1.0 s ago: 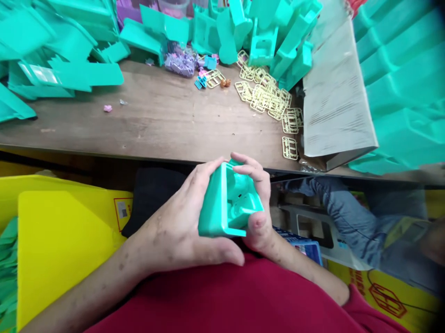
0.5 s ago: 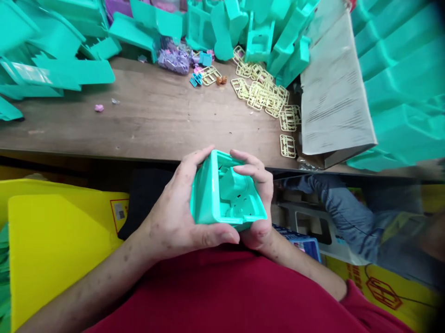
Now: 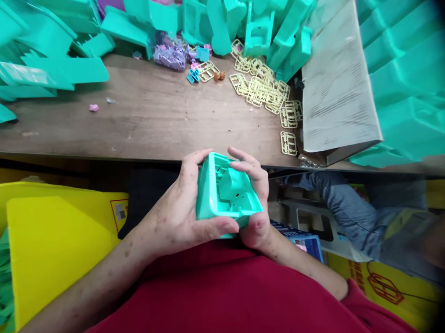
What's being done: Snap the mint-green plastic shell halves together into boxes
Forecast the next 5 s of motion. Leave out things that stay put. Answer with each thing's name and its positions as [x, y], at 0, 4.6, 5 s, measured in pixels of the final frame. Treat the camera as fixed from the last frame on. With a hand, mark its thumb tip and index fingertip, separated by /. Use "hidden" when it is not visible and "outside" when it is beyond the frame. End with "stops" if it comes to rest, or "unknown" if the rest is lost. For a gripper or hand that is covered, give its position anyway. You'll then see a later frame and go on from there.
mint-green plastic box: [227, 192] hidden [226, 204]

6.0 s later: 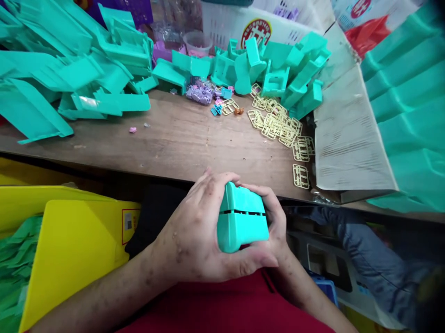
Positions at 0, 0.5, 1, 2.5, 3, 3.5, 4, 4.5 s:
mint-green plastic box: [242, 217] [233, 217] [235, 218] [206, 216] [208, 190] [233, 198] [233, 203] [250, 206]
left hand: [268, 267]/[244, 182] [255, 243]/[233, 188] [236, 250]/[232, 188] unknown
right hand: [258, 274]/[245, 191] [236, 272]/[240, 190] [219, 274]/[241, 182] [205, 251]/[227, 185] [208, 237]/[231, 176] [265, 186]/[232, 171] [273, 185]/[237, 180] [305, 165]/[260, 174]

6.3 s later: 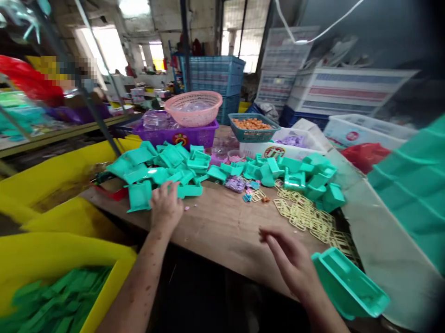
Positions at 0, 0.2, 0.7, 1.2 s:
left hand: [176, 199]/[177, 186] [167, 198]/[169, 189] [184, 200]/[183, 190] [189, 186]/[185, 176]
right hand: [263, 234]/[255, 231] [252, 185]/[255, 181] unknown

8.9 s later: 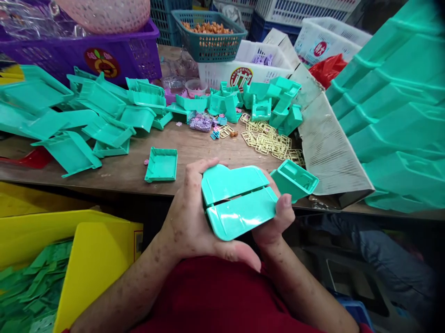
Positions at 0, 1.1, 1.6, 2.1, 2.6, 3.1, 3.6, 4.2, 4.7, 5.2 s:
mint-green plastic box: [240, 201] [236, 202] [237, 199] [227, 198] [234, 187] [224, 205] [227, 208] [229, 190] [215, 209] [234, 214]
left hand: [259, 272]/[219, 161] [229, 224]/[223, 163] [243, 252]/[207, 163] [208, 244]/[201, 160] [217, 223]/[208, 157] [223, 252]/[227, 170] [241, 260]/[237, 167] [219, 216]/[208, 158] [226, 260]/[195, 169] [250, 251]/[225, 185]

